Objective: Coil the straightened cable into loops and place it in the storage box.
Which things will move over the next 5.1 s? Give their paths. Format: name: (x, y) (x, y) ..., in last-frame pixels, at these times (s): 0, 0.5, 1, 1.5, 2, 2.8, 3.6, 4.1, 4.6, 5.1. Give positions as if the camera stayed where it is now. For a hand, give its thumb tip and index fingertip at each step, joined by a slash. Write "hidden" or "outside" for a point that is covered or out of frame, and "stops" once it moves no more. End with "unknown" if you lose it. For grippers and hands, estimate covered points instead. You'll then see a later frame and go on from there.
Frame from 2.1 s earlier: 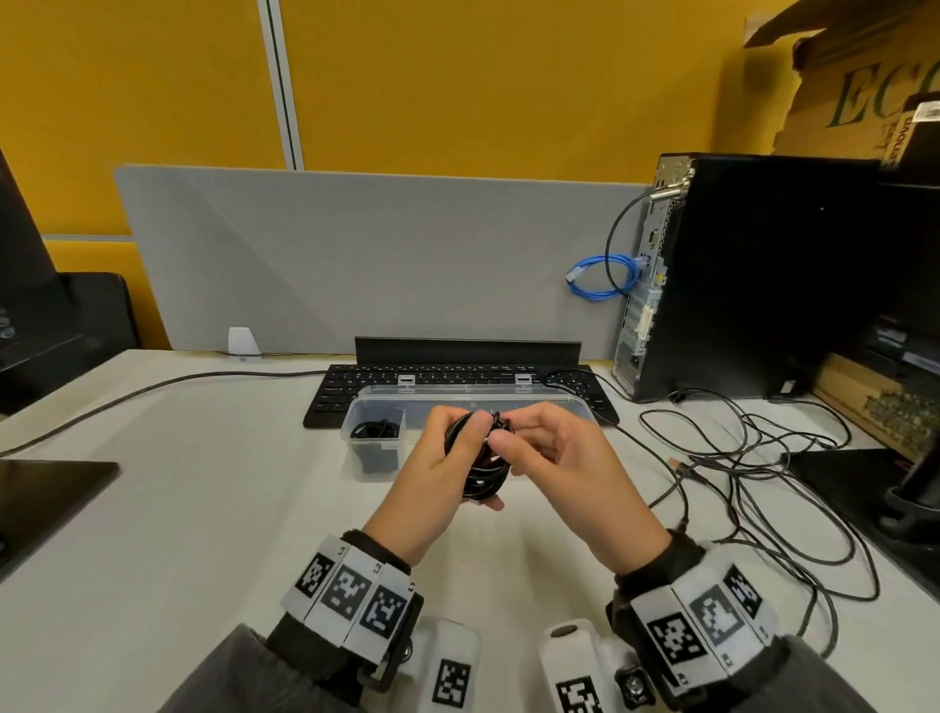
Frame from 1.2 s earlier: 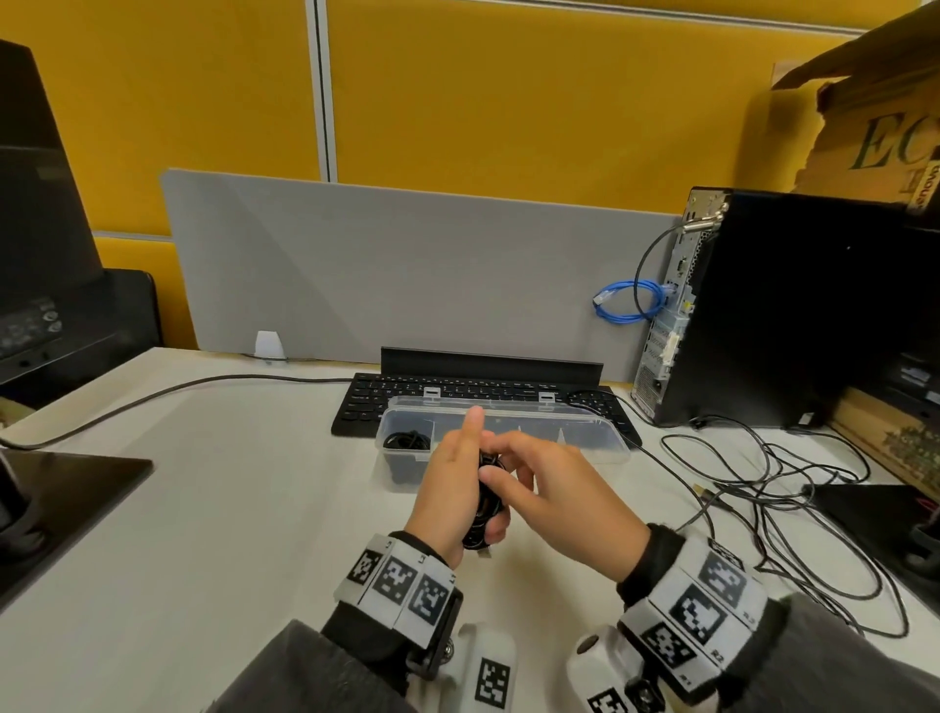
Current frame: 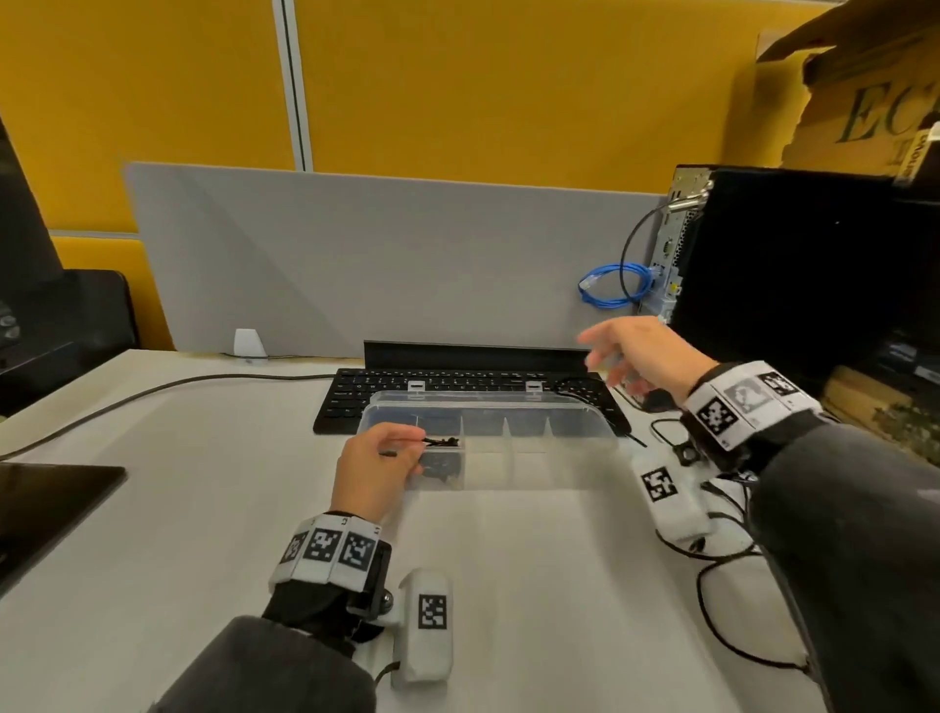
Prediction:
black USB cable: (720, 537) (733, 483) (885, 203) (761, 353) (754, 298) (669, 273) (570, 389) (561, 407) (471, 469) (471, 445)
left hand: (418, 443)/(427, 432) (423, 440)/(424, 429) (636, 326)/(638, 359) (644, 334)/(646, 366) (625, 297)/(645, 327) (510, 319)/(531, 348) (480, 411)/(491, 457) (510, 438)/(528, 462) (448, 410)/(478, 408) (416, 372)/(463, 369)
right hand: (603, 337)/(581, 344) (685, 398)/(686, 411) (880, 181)/(868, 197) (684, 337)/(673, 373) (657, 322)/(641, 298) (757, 257)/(731, 274) (667, 349)/(665, 331) (593, 375)/(577, 405) (494, 457)/(493, 482) (479, 493)/(473, 514)

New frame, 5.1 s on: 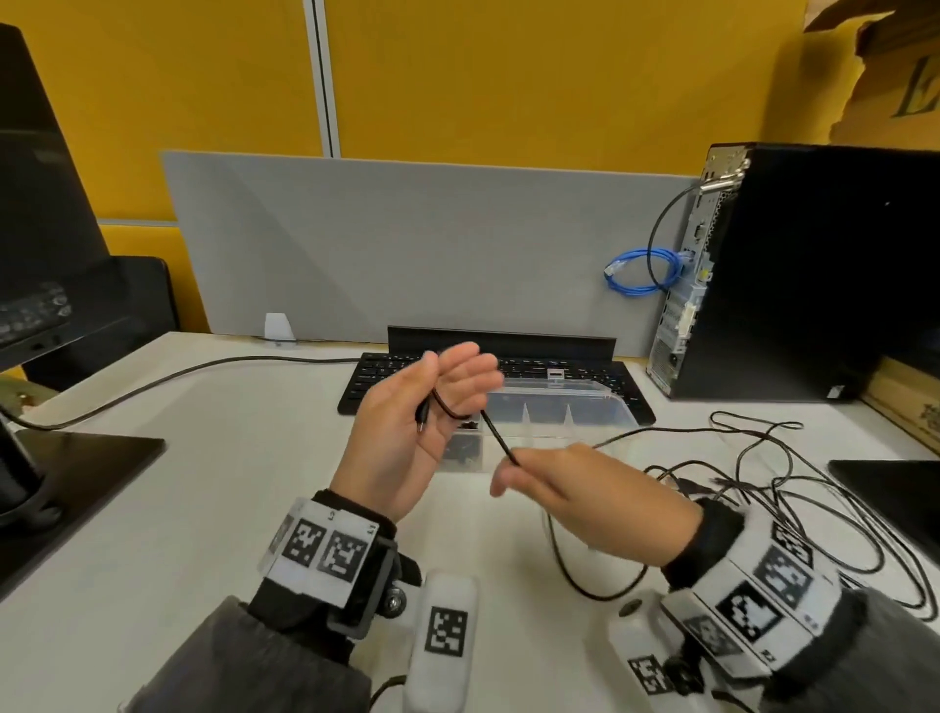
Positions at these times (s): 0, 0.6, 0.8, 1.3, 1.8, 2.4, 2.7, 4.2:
black USB cable: (482, 419) (427, 352) (500, 402) (477, 444) (375, 361) (479, 414) (474, 416) (477, 374)
left hand: (432, 351)/(479, 349) (356, 342)/(386, 355) (471, 376)/(499, 412) (468, 383)/(498, 393) (280, 351)/(299, 358) (453, 376)/(471, 419) (457, 378)/(477, 412) (445, 379)/(456, 406)
right hand: (492, 471)/(486, 493) (748, 379)/(784, 368) (556, 418)/(550, 357) (508, 431)/(513, 455) (650, 425)/(638, 432) (523, 421)/(516, 356) (532, 400)/(523, 433) (618, 375)/(635, 406)

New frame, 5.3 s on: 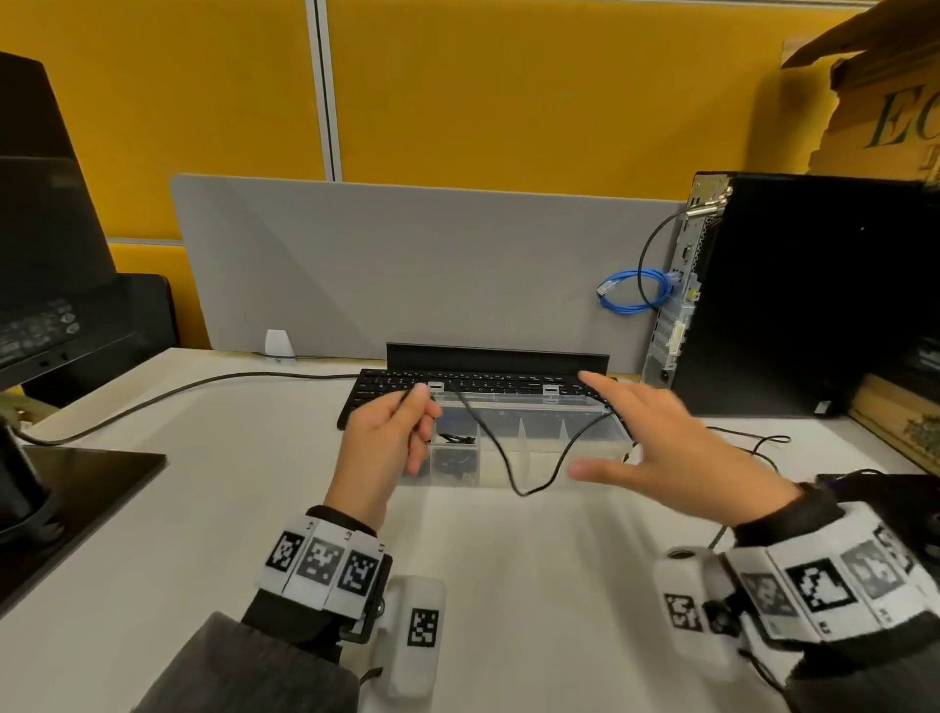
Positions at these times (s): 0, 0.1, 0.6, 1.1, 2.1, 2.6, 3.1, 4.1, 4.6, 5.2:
black USB cable: (477, 419) (477, 406) (470, 443) (417, 401) (484, 443) (473, 415) (250, 393) (487, 462) (448, 409) (443, 403)
left hand: (422, 384)/(442, 417) (447, 393)/(464, 432) (454, 401)/(459, 439) (394, 366)/(393, 402) (478, 400)/(519, 415) (470, 389)/(503, 384) (223, 376)/(227, 380) (488, 399)/(476, 462) (438, 381)/(482, 382) (428, 367)/(476, 376)
right hand: (560, 461)/(567, 364) (495, 467)/(489, 386) (543, 409)/(534, 431) (747, 345)/(777, 353) (504, 453)/(500, 461) (491, 500)/(488, 512) (798, 348)/(792, 377) (540, 418)/(528, 452) (495, 464)/(482, 465) (486, 508)/(480, 532)

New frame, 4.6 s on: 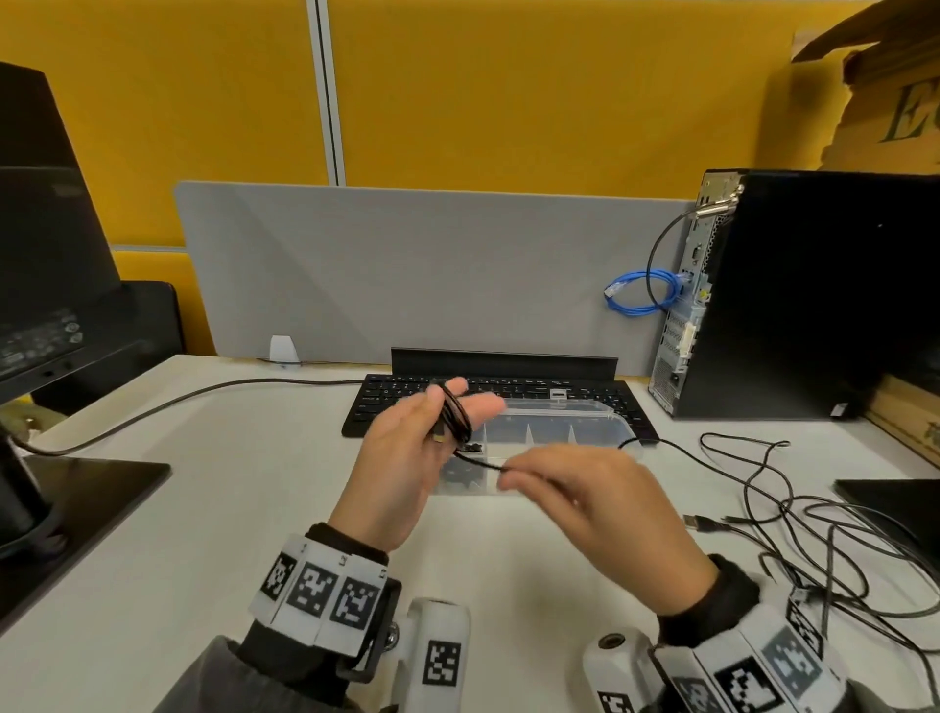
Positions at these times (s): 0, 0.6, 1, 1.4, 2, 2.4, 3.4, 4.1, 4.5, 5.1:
black USB cable: (454, 419) (448, 413) (470, 427) (364, 386) (496, 453) (431, 403) (453, 443) (501, 468) (501, 481) (509, 466)
left hand: (443, 390)/(488, 390) (432, 376)/(482, 384) (434, 374)/(459, 421) (330, 355)/(359, 363) (469, 397)/(493, 454) (383, 361)/(461, 367) (467, 387)/(502, 430) (506, 430)/(508, 472) (507, 441)/(509, 474) (505, 421)/(496, 471)
right hand: (503, 478)/(489, 477) (494, 523)/(487, 546) (606, 403)/(632, 446) (716, 419)/(721, 438) (512, 430)/(511, 402) (484, 490)/(489, 514) (495, 476)/(480, 479) (537, 445)/(538, 479) (536, 457)/(509, 468) (577, 448)/(563, 476)

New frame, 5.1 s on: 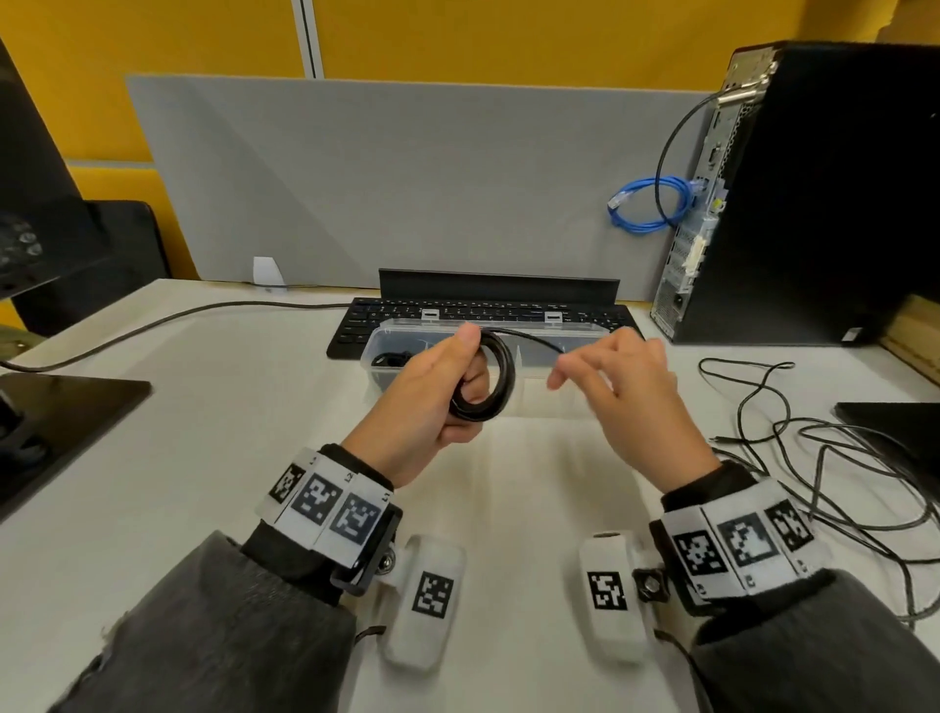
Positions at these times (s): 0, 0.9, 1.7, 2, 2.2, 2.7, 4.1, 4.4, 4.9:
black USB cable: (486, 376) (487, 374) (489, 388) (489, 380) (472, 358) (502, 384) (490, 392) (480, 389) (488, 396)
left hand: (480, 325)/(470, 380) (473, 330)/(481, 376) (493, 355)/(510, 392) (489, 355)/(486, 381) (465, 329)/(473, 350) (501, 342)/(495, 375) (525, 358)/(507, 379) (518, 407)/(511, 380) (505, 362)/(516, 370)
right hand: (562, 360)/(546, 389) (524, 368)/(514, 359) (481, 392)/(482, 352) (538, 341)/(530, 339) (551, 343)/(550, 344) (561, 338)/(543, 339) (503, 368)/(490, 389) (503, 362)/(477, 396) (513, 357)/(471, 412)

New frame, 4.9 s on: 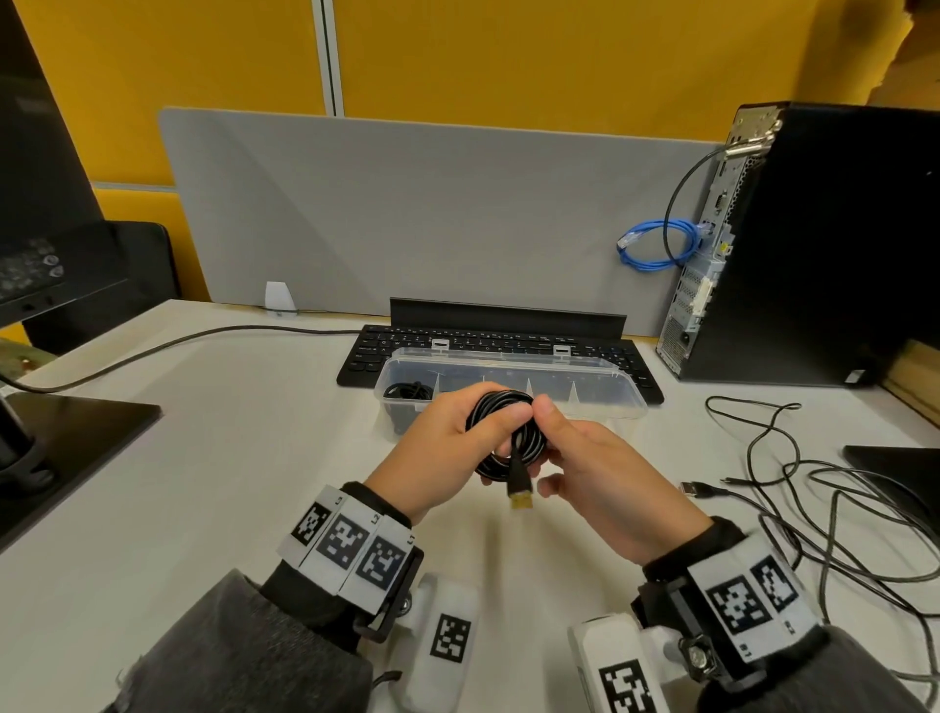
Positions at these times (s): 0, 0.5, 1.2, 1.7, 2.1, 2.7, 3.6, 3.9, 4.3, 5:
black USB cable: (507, 435) (485, 407) (492, 413) (491, 414) (499, 417) (486, 409) (478, 408) (520, 355) (504, 401) (520, 405)
left hand: (524, 401)/(534, 409) (499, 378)/(501, 385) (511, 388)/(530, 361) (508, 377)/(517, 386) (507, 367)/(532, 384) (484, 357)/(506, 371) (525, 454)/(523, 421) (476, 401)/(475, 379) (458, 402)/(479, 388) (463, 398)/(490, 395)
right hand: (534, 398)/(490, 450) (475, 443)/(497, 428) (509, 418)/(507, 444) (502, 415)/(513, 457) (545, 388)/(532, 387) (498, 385)/(493, 387) (476, 409)/(451, 381) (524, 341)/(520, 343) (510, 390)/(516, 391) (523, 389)/(500, 390)

